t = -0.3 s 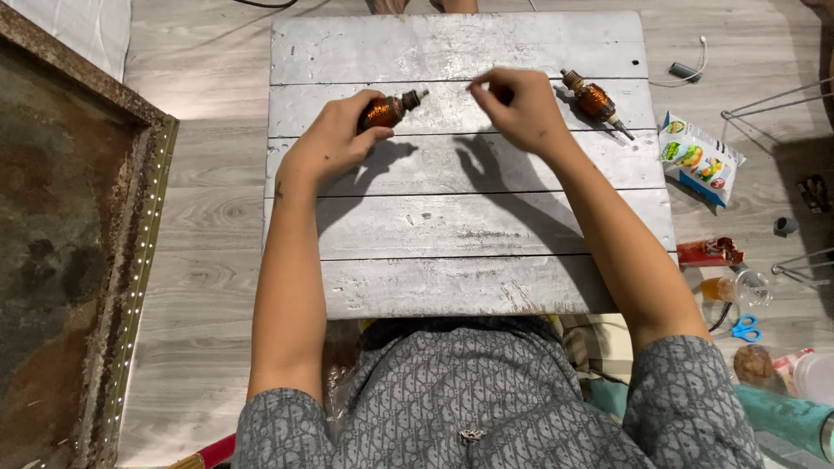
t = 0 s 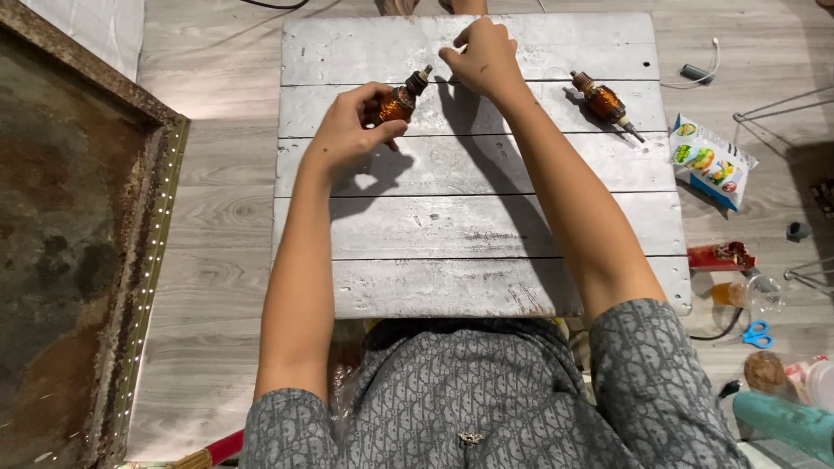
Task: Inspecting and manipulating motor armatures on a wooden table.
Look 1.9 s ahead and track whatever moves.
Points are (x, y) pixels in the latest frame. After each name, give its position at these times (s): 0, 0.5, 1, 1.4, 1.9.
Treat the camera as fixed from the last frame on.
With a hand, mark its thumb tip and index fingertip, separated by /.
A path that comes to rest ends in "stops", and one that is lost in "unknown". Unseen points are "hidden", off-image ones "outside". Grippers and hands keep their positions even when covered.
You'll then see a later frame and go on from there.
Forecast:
copper-wound motor armature: (397, 103) (421, 102) (471, 139) (467, 141) (465, 134)
left hand: (408, 131)/(404, 100) (438, 124)/(421, 99) (483, 157)/(469, 125) (476, 158)/(465, 126) (483, 152)/(466, 128)
right hand: (444, 52)/(458, 47) (504, 83)/(490, 69) (501, 133)/(498, 122) (505, 137)/(483, 125) (516, 134)/(512, 123)

